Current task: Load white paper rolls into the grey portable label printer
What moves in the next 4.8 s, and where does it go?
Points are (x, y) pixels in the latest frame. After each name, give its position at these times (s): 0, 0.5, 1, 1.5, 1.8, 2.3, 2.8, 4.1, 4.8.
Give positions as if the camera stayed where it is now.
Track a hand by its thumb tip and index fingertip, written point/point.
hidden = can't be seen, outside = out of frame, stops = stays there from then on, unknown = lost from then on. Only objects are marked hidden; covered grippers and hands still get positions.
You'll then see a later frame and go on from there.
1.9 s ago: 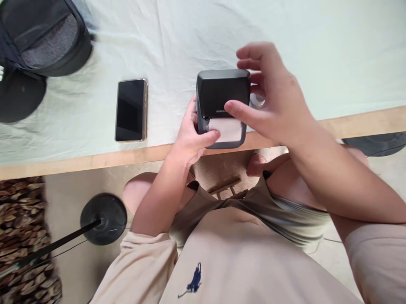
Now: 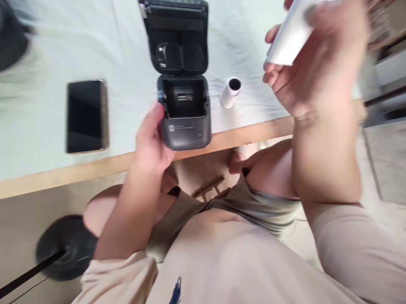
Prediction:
long white paper roll with narrow core: (295, 30) (266, 71) (266, 71) (266, 71) (266, 71) (266, 71) (266, 71) hidden hidden
short white paper roll with wide black core: (231, 92) (231, 92) (216, 89) (193, 84) (189, 101) (174, 102) (195, 130) (189, 106) (236, 65)
left hand: (164, 97)/(180, 97) (165, 97)/(181, 93) (168, 98)/(180, 100) (169, 98)/(176, 93) (168, 101)/(174, 97) (175, 108)/(174, 97) (194, 128)/(168, 90) (170, 102)/(181, 102) (166, 101)/(176, 104)
right hand: (294, 17)/(270, 3) (261, 79)/(272, 40) unknown

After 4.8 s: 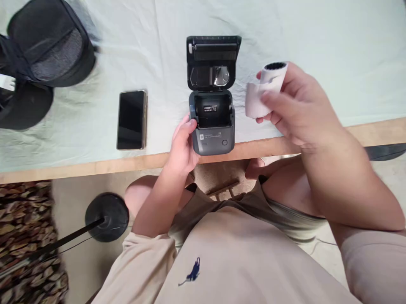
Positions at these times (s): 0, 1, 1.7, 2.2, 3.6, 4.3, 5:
long white paper roll with narrow core: hidden (301, 75) (214, 123) (216, 126) (208, 123) (318, 71) (287, 95)
short white paper roll with wide black core: (268, 87) (252, 106) stops
left hand: (197, 114)/(204, 115) (202, 114)/(209, 115) (198, 114)/(207, 117) (220, 137)/(207, 114) (186, 112)/(205, 117) (197, 113)/(206, 112) (197, 111)/(208, 110)
right hand: (252, 97)/(262, 84) (283, 90)/(306, 53) (217, 127)/(213, 131) (248, 74)/(249, 22) (232, 95)/(236, 100) (305, 67)/(291, 56) (276, 105)/(292, 69)

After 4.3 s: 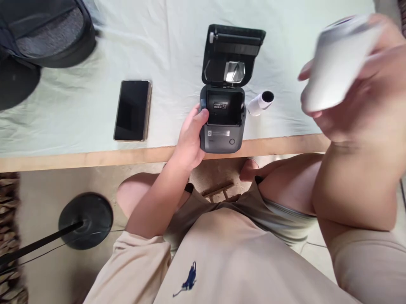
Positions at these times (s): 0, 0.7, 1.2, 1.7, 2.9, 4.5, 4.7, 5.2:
long white paper roll with narrow core: (338, 64) (299, 92) stops
short white paper roll with wide black core: (261, 103) (261, 103) (255, 103) (247, 104) (228, 132) (247, 108) (278, 92) (260, 105)
left hand: (208, 104)/(216, 105) (206, 103)/(218, 103) (207, 105)/(217, 106) (212, 107)/(216, 106) (227, 130)/(202, 89) (211, 113)/(217, 110) (198, 104)/(211, 110) (199, 103)/(212, 108)
right hand: (321, 63)/(306, 54) (281, 105)/(299, 71) unknown

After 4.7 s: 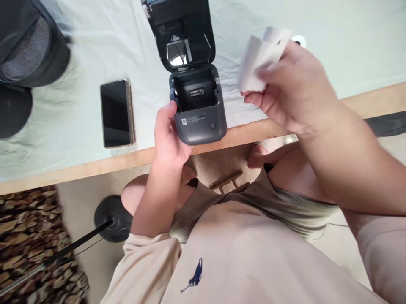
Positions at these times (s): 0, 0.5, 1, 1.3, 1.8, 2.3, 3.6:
grey portable label printer: (198, 103) (199, 100) (202, 101) (206, 105) (207, 109) (207, 107) (202, 112)
long white paper roll with narrow core: (298, 43) (298, 43) (240, 68) (210, 81) (212, 96) (204, 93) (202, 140)
short white paper roll with wide black core: (263, 59) (245, 82) (245, 82) (245, 82) (245, 82) hidden hidden
left hand: (174, 96)/(189, 99) (174, 94)/(190, 97) (181, 91)/(194, 96) (192, 99)/(193, 90) (194, 102)/(194, 96) (191, 99)/(193, 96) (167, 103)/(180, 112)
right hand: (251, 83)/(247, 51) (264, 81)/(267, 42) unknown

